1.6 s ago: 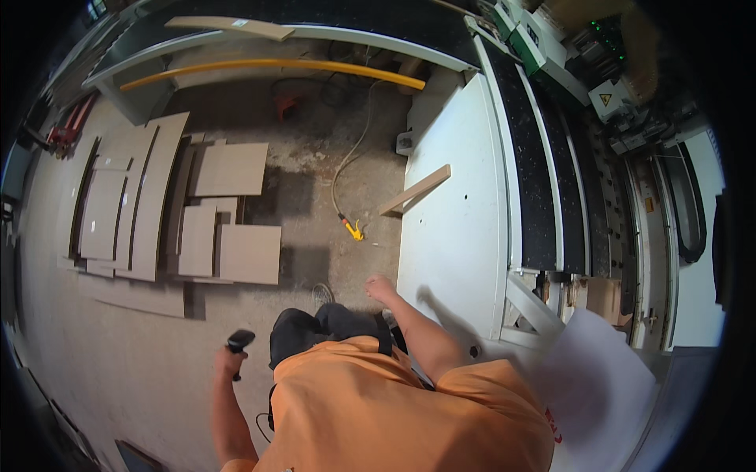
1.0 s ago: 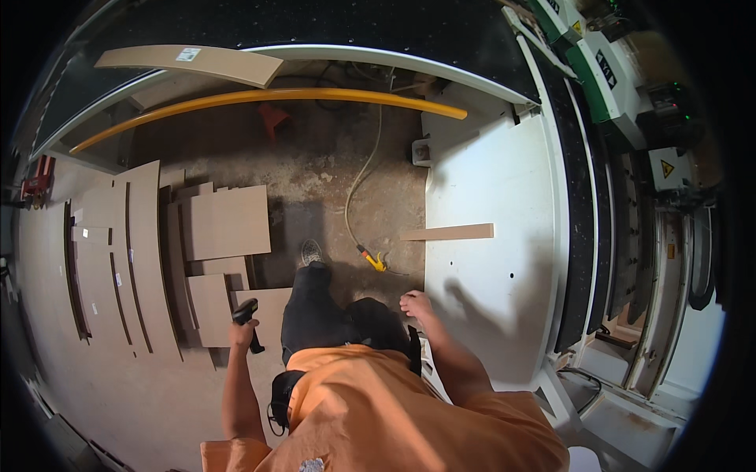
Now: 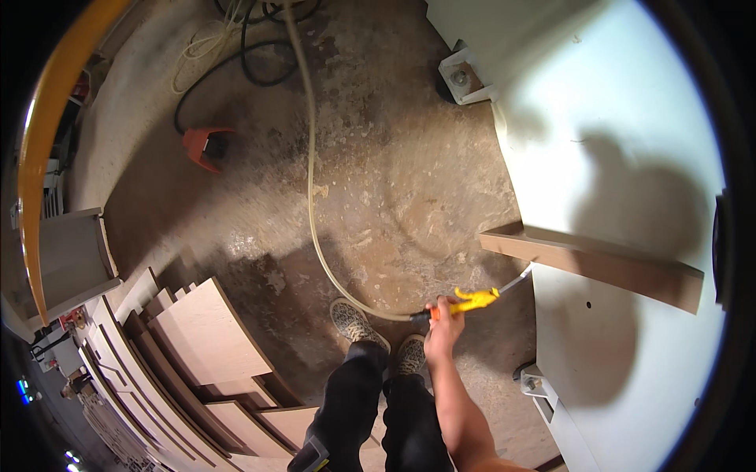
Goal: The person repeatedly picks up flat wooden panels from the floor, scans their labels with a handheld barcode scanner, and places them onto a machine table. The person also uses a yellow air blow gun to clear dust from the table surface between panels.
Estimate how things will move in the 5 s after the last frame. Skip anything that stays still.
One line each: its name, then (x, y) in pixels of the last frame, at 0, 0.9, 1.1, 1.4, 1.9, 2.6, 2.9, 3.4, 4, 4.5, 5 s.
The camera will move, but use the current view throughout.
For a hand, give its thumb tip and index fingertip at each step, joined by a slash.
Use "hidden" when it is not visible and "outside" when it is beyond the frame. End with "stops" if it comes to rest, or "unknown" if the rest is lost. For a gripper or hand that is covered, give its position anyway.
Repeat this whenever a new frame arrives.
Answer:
black handheld barcode scanner: (312, 458) (305, 451) (301, 449) (298, 447) hidden hidden hidden hidden hidden hidden hidden
yellow air blow gun with hose: (471, 301) (418, 146) (400, 139) (311, 176) outside hidden hidden hidden hidden hidden hidden
left hand: (336, 471)/(324, 449) (324, 470)/(318, 451) (321, 469)/(317, 451) (316, 461)/(315, 444) unknown
right hand: (442, 301)/(449, 294) (403, 160)/(410, 162) (387, 156)/(395, 162) (313, 197)/(335, 196) outside/(153, 465) unknown

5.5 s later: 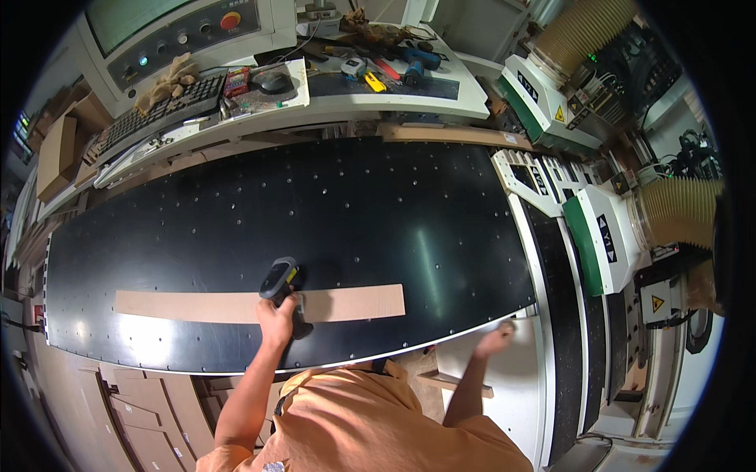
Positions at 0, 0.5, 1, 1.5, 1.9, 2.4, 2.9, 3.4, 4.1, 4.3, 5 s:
black handheld barcode scanner: (281, 284) (287, 301) (225, 360) (232, 321) (260, 327) (243, 361) (214, 352) (200, 359) (196, 357) stops
long narrow wooden strip with label: (255, 307) (273, 306) (273, 306) (273, 306) (273, 306) (273, 306) (300, 257) (322, 251) (332, 198) (333, 192) (383, 135)
long wooden strip with drilled holes and label: (452, 135) (452, 135) (318, 154) (332, 242) (340, 290) (272, 364) (259, 355) (348, 340) (342, 340) (339, 341) (335, 344)
left hand: (293, 295)/(292, 290) (307, 308)/(300, 299) (240, 359)/(235, 355) (251, 325)/(243, 320) (282, 338)/(257, 319) (256, 362)/(254, 355) (223, 353)/(219, 344) (205, 360)/(206, 351) (200, 356)/(205, 351) (199, 358)/(206, 354) (196, 359)/(204, 357)
right hand: (506, 324)/(502, 322) (380, 169)/(385, 150) (333, 162)/(330, 143) (383, 217)/(399, 244) (393, 294)/(381, 277) (331, 322)/(315, 289) (366, 242)/(376, 261) (356, 250)/(361, 237) (365, 209)/(369, 185) (346, 202)/(349, 173) (410, 142)/(423, 132)

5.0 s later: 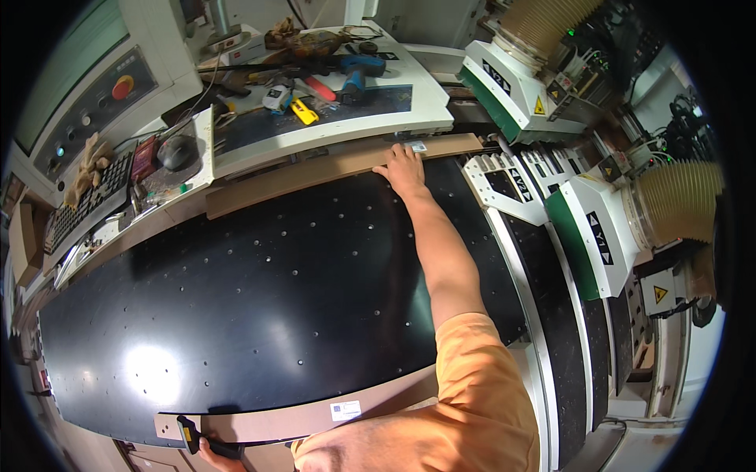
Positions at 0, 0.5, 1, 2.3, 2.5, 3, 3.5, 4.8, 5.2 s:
black handheld barcode scanner: (195, 438) (191, 433) (199, 429) outside outside outside outside outside (632, 456)
long narrow wooden strip with label: (343, 164) (339, 163) (320, 160) hidden hidden hidden hidden hidden hidden
long wooden strip with drilled holes and label: (325, 415) (318, 405) (291, 402) outside outside outside outside outside outside
left hand: (197, 439)/(204, 434) (196, 432)/(201, 425) (206, 427)/(207, 420) outside outside outside outside outside (633, 457)/(629, 459)
right hand: (375, 169)/(388, 154) (354, 175)/(361, 170) (361, 169)/(363, 161) outside outside outside outside outside outside

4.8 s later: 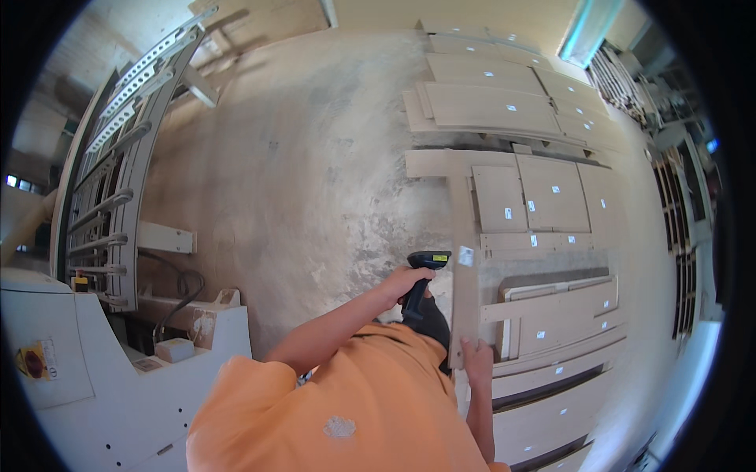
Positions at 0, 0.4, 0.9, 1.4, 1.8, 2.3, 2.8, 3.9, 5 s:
black handheld barcode scanner: (425, 270) (410, 164) (423, 78) (401, 90) (418, 91) (440, 135) (494, 315) outside outside
long wooden strip with drilled holes and label: (464, 254) (521, 198) (537, 147) (558, 116) (576, 106) (576, 106) hidden hidden hidden
left hand: (432, 273)/(429, 283) (411, 164)/(415, 178) (425, 79)/(424, 88) (404, 94)/(406, 106) (421, 94)/(423, 105) (444, 139)/(436, 146) (485, 322)/(482, 317) outside outside
right hand: (466, 338)/(469, 344) (521, 228)/(514, 240) (531, 155)/(521, 163) (547, 109)/(542, 116) (485, 114)/(488, 120) (461, 233)/(461, 240) (404, 350)/(398, 351) (346, 453)/(344, 448) outside

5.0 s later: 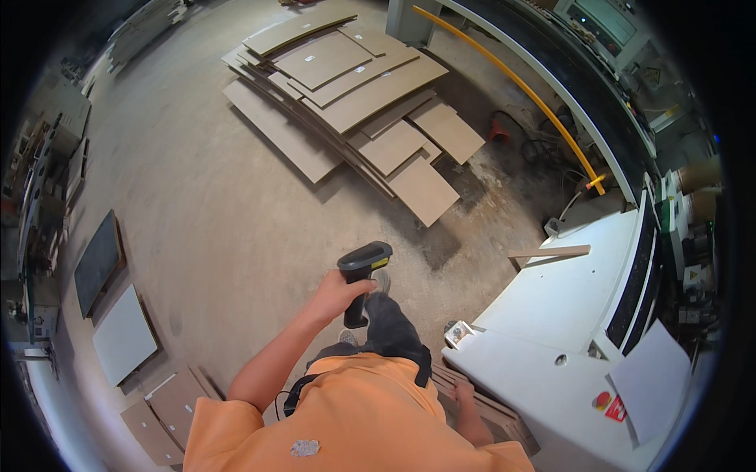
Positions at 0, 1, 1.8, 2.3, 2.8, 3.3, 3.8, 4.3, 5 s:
black handheld barcode scanner: (363, 268) (315, 94) (304, 83) (298, 88) (329, 97) (469, 84) (521, 101) (541, 82) (534, 53)
yellow air blow gun with hose: (597, 182) (597, 182) (597, 182) (597, 182) (597, 182) (597, 182) (597, 182) (597, 182) (579, 178)
short wooden panel with label: (364, 39) (364, 39) (360, 39) (354, 46) (391, 72) (501, 99) (542, 103) (544, 62) (534, 41)
left hand: (373, 284)/(370, 282) (321, 93)/(319, 100) (308, 84)/(306, 87) (301, 91)/(296, 93) (330, 101)/(324, 103) (463, 86)/(459, 82) (520, 107)/(518, 107) (545, 83)/(542, 93) (538, 54)/(538, 62)
right hand: (454, 380)/(451, 382) (406, 103)/(412, 101) (368, 54)/(380, 52) (362, 69)/(376, 66) (411, 107)/(423, 96) (529, 175)/(543, 153) (549, 172)/(567, 162) (542, 102)/(549, 104) (570, 185)/(568, 189)

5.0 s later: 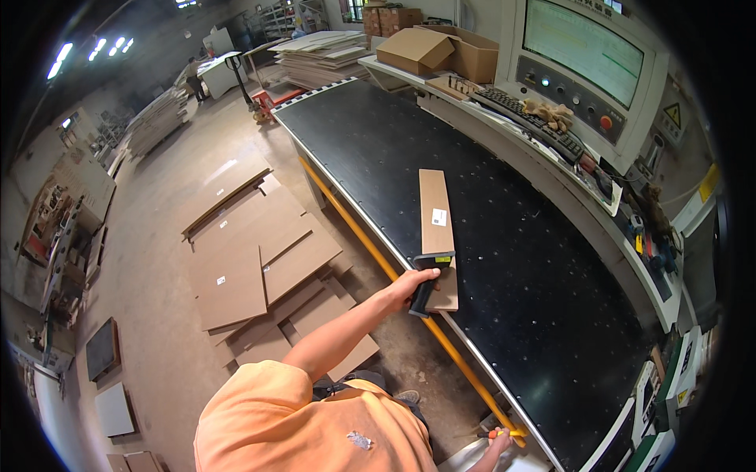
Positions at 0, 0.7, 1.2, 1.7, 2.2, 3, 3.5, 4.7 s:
black handheld barcode scanner: (430, 269) (449, 256) (452, 252) (451, 253) (441, 237) (425, 214) stops
yellow air blow gun with hose: (512, 434) (456, 405) (433, 356) (431, 358) (511, 419) outside (545, 453) (547, 455)
short wooden panel with label: (438, 234) (463, 217) (448, 206) (450, 203) (464, 216) (435, 202) stops
left hand: (437, 270)/(439, 286) (453, 255)/(454, 276) (457, 254)/(457, 273) (458, 255)/(456, 273) (448, 239)/(444, 250) (434, 217)/(433, 226) stops
right hand: (507, 428)/(506, 428) (447, 424)/(434, 421) (423, 377)/(431, 380) (421, 385)/(421, 385) (492, 425)/(478, 423) outside (533, 454)/(518, 449) (537, 456)/(524, 448)

